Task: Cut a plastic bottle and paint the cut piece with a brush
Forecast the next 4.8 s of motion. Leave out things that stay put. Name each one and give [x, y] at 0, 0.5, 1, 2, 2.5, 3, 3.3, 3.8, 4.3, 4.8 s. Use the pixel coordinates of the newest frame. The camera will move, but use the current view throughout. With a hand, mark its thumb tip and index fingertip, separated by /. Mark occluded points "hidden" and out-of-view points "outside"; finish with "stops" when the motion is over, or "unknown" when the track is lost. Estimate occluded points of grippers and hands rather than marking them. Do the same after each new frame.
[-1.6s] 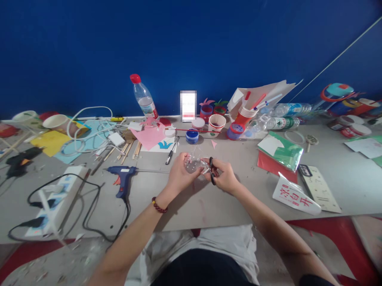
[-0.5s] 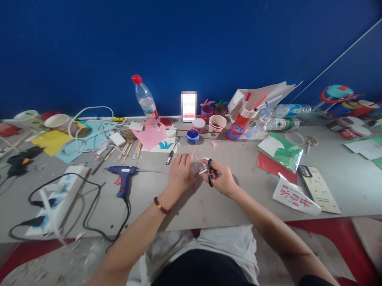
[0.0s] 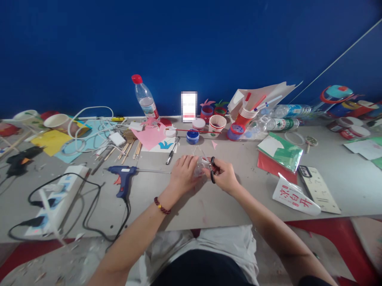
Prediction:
clear plastic bottle piece: [200, 166] [192, 162] [191, 164] [209, 181] [206, 180] [193, 166] [192, 159] [192, 158] [191, 154] [190, 151]
black-handled scissors: [211, 168] [222, 158] [215, 159] [209, 159] [208, 160] [217, 153] [217, 153] [216, 155] [215, 153] [215, 151]
left hand: [199, 171]/[199, 160] [203, 169]/[191, 152] [194, 162]/[194, 152] [211, 191]/[214, 169] [213, 192]/[211, 166] [187, 161]/[193, 150] [189, 159]/[191, 148] [190, 156]/[191, 149] [189, 153]/[190, 146] [193, 149]/[191, 144]
right hand: [204, 170]/[202, 163] [209, 160]/[207, 159] [206, 161]/[212, 168] [213, 168]/[212, 170] [210, 166]/[211, 168] [213, 155]/[218, 160] [218, 157]/[221, 159] [216, 158]/[221, 157] [212, 151]/[212, 150] [199, 127]/[196, 127]

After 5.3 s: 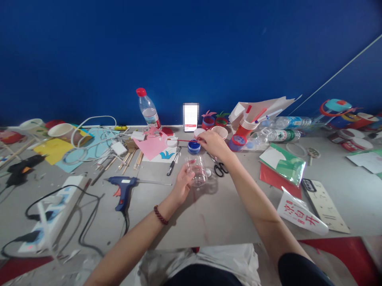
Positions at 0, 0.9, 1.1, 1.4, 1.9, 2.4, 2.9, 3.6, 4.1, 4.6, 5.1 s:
long red paintbrush: [191, 141] [193, 139] [197, 131] [208, 131] [230, 114] [221, 122] [213, 128] stops
left hand: [195, 171]/[194, 161] [196, 173]/[197, 163] [197, 173]/[196, 163] [195, 169]/[194, 162] [195, 169]/[195, 162] [198, 172]/[197, 163] [201, 175]/[199, 164] stops
right hand: [200, 140]/[197, 142] [197, 139]/[194, 142] [198, 135]/[197, 134] [207, 132]/[203, 127] [216, 120]/[212, 123] [206, 130]/[204, 134] [203, 135]/[201, 141] stops

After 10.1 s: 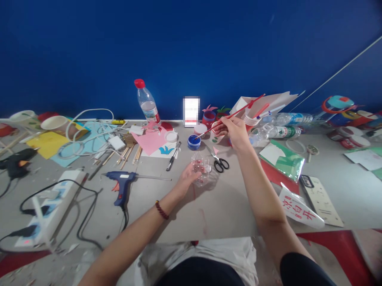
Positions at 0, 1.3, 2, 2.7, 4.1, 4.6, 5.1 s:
clear plastic bottle piece: [201, 168] [193, 166] stops
long red paintbrush: [228, 118] [241, 160] [245, 160] [246, 161] [244, 161] [244, 161] [246, 162]
left hand: [203, 172]/[202, 162] [203, 166]/[193, 162] stops
right hand: [217, 116]/[218, 123] [231, 157]/[230, 158] [232, 158]/[232, 159] [230, 158]/[230, 159] [232, 158]/[232, 159] [229, 158]/[229, 159] [233, 159]/[233, 160]

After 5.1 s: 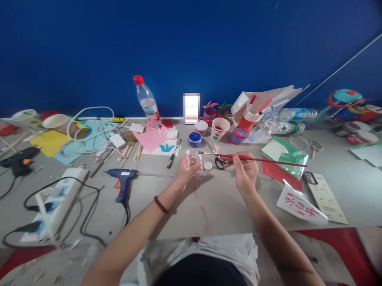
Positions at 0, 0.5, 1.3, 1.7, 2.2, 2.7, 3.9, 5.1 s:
long red paintbrush: [248, 159] [248, 159] [248, 158] [255, 157] [250, 161] [255, 160] [251, 162] [261, 162]

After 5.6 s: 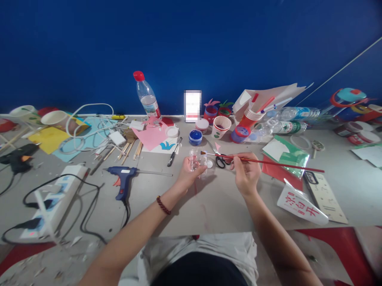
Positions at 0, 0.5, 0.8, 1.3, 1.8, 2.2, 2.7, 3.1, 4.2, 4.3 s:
long red paintbrush: [255, 160] [260, 162] [255, 163] [262, 163] [257, 163] [259, 161] [259, 163] [258, 161] [266, 159] [269, 160]
left hand: [208, 165]/[197, 159] [206, 164]/[197, 159] [208, 165]/[197, 159] [207, 165]/[197, 160] [207, 164]/[197, 159] [208, 166]/[197, 160] [210, 168]/[198, 162] [207, 166]/[197, 162] [196, 162]/[202, 157] [193, 163]/[202, 158]
right hand: [234, 157]/[234, 158] [241, 157]/[240, 158] [232, 160]/[231, 160] [240, 157]/[239, 158] [234, 160]/[231, 160] [241, 157]/[241, 158] [238, 158]/[238, 159] [240, 158]/[241, 159] [248, 152]/[247, 151] [250, 151]/[247, 150]

